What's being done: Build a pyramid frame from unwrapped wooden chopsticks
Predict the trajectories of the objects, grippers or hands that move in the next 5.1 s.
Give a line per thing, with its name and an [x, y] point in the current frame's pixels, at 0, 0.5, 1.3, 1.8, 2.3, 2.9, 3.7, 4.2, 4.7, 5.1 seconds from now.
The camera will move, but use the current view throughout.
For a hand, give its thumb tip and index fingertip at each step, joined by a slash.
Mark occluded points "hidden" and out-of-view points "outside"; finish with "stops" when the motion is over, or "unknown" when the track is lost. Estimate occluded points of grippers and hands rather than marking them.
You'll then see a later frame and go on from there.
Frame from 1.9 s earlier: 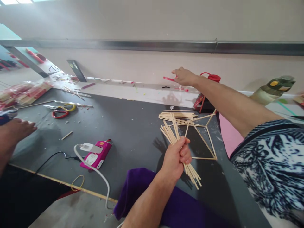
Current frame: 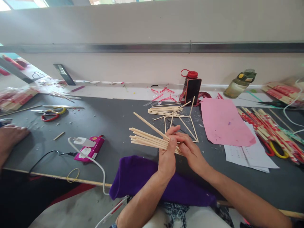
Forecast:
large bundle of bare wooden chopsticks: [157, 141] [166, 138] [162, 139] [169, 134] [173, 136] [169, 136] [172, 141] [166, 127] [168, 126] [164, 132]
left hand: [176, 138]/[181, 141] [182, 138]/[187, 140] [165, 129]/[170, 132] [168, 127]/[172, 127] [175, 129]/[179, 134] [172, 132]/[176, 134] [174, 136]/[177, 136] [167, 121]/[169, 122] [171, 120]/[173, 120] [163, 120]/[167, 134]
right hand: [181, 145]/[173, 138] [182, 150]/[182, 159] [179, 154]/[183, 161] [184, 147]/[185, 155] [200, 134]/[188, 131] [186, 149]/[183, 151] [193, 149]/[195, 156] [190, 133]/[189, 139] [187, 137]/[190, 145] [180, 151]/[183, 159]

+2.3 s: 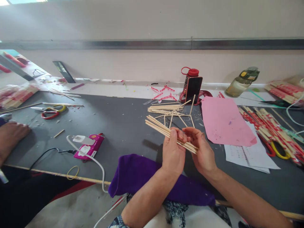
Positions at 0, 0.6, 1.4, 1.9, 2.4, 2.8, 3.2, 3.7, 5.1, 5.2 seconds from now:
large bundle of bare wooden chopsticks: [171, 135] [168, 135] [171, 140] [165, 125] [167, 125] [163, 130] [164, 132] [166, 136] [164, 100] [163, 100]
left hand: [174, 128]/[178, 133] [171, 131]/[175, 133] [173, 135]/[176, 135] [166, 120]/[168, 121] [170, 119]/[172, 119] [162, 119]/[166, 133] [169, 123]/[174, 138] [166, 123]/[171, 136] [182, 130]/[184, 134] [182, 130]/[184, 135]
right hand: [199, 133]/[187, 131] [185, 149]/[182, 150] [192, 148]/[195, 156] [189, 133]/[188, 139] [187, 136]/[189, 144] [179, 151]/[182, 158] [179, 149]/[178, 155] [183, 153]/[189, 158] [171, 96]/[173, 98] [172, 98]/[173, 99]

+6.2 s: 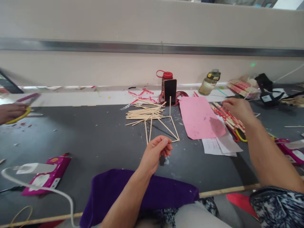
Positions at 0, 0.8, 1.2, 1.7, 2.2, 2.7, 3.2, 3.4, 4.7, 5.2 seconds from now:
bunch of red-wrapped chopsticks: hidden [232, 115] [234, 116] [231, 113] [229, 111] [242, 89] [156, 145] [150, 149] [175, 170] [175, 170]
small bundle of wooden chopsticks: hidden hidden hidden hidden hidden hidden hidden hidden [161, 144] [157, 137]
left hand: [168, 139]/[170, 143] [170, 140]/[171, 144] [170, 140]/[172, 145] [171, 141]/[172, 145] [171, 141]/[172, 146] [171, 141]/[172, 145] [153, 134]/[159, 130] [150, 133]/[156, 129] [150, 133]/[157, 139] [160, 137]/[171, 139]
right hand: [222, 103]/[222, 106] [226, 115]/[230, 114] [229, 113]/[233, 113] [227, 111]/[227, 115] [229, 110]/[230, 112] [240, 101]/[236, 102] [166, 152]/[167, 157] [161, 153]/[163, 160] [186, 148]/[179, 148] [168, 148]/[168, 155]

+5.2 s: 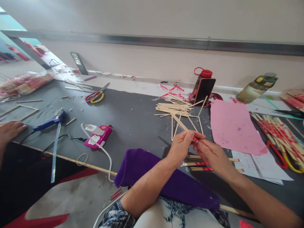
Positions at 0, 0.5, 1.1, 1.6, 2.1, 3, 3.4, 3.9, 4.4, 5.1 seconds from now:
small bundle of wooden chopsticks: [188, 131] [179, 128] [171, 134] [174, 137] [174, 136] [182, 135] [176, 136] [171, 133] [172, 135] [174, 135]
red-wrapped chopstick pair: [199, 157] [199, 157] [199, 157] [199, 157] [214, 154] [199, 135] [198, 131] [193, 135] [208, 142] [197, 139]
few empty red-and-clear plastic sleeves: hidden [195, 137] [213, 155] [210, 153] [212, 155] [197, 136] [197, 130] [194, 141] [210, 154] [197, 148]
left hand: [193, 131]/[202, 137] [178, 121]/[187, 122] [169, 117]/[174, 126] [176, 120]/[179, 129] [176, 119]/[179, 128] [193, 130]/[194, 134] [186, 126]/[189, 125] [178, 121]/[182, 123] [179, 123]/[184, 124] [185, 126]/[189, 128]
right hand: [197, 145]/[194, 151] [195, 140]/[194, 148] [220, 155]/[218, 153] [221, 158]/[219, 158] [224, 158]/[225, 161] [203, 150]/[198, 155] [201, 144]/[197, 149] [202, 150]/[200, 157] [224, 160]/[226, 169] [201, 151]/[196, 157]

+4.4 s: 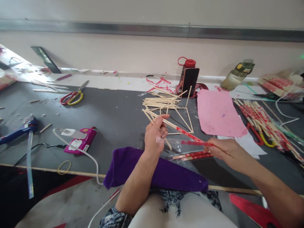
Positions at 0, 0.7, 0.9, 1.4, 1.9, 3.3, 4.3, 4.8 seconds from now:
small bundle of wooden chopsticks: [157, 129] [160, 129] [163, 130] [164, 131] [157, 129] [150, 130] [168, 136] [139, 123]
red-wrapped chopstick pair: [183, 132] [175, 130] [174, 128] [175, 130] [172, 130] hidden hidden hidden
red-wrapped chopstick pair: hidden hidden hidden hidden hidden [207, 134] [177, 126] hidden
few empty red-and-clear plastic sleeves: [196, 143] [183, 138] [182, 133] [183, 135] [180, 135] [218, 137] [184, 130] [204, 141]
left hand: [162, 116]/[168, 117] [169, 118]/[174, 120] [172, 119]/[177, 122] [172, 119]/[177, 124] [159, 114]/[165, 116] [153, 114]/[156, 115] [179, 125]/[181, 122] [128, 110]/[135, 114]
right hand: [209, 147]/[211, 155] [187, 142]/[184, 147] [185, 138]/[183, 144] [188, 140]/[185, 145] [183, 139]/[183, 146] [216, 144]/[216, 146] [185, 134]/[183, 138] [209, 147]/[210, 152]

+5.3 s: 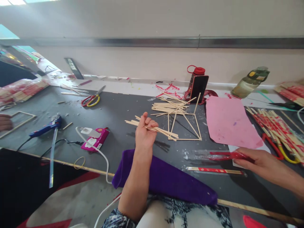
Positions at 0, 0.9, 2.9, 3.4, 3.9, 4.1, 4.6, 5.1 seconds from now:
small bundle of wooden chopsticks: [152, 128] [159, 129] [170, 102] stops
few empty red-and-clear plastic sleeves: [219, 155] [202, 156] [202, 156] [202, 156] [202, 156] [202, 156] [215, 152] [213, 145]
left hand: [144, 115]/[146, 115] [156, 118]/[161, 117] [170, 123]/[174, 126] [171, 123]/[174, 126] [173, 123]/[175, 125] [175, 124]/[177, 125] stops
right hand: [235, 161]/[233, 157] [176, 138]/[180, 141] unknown

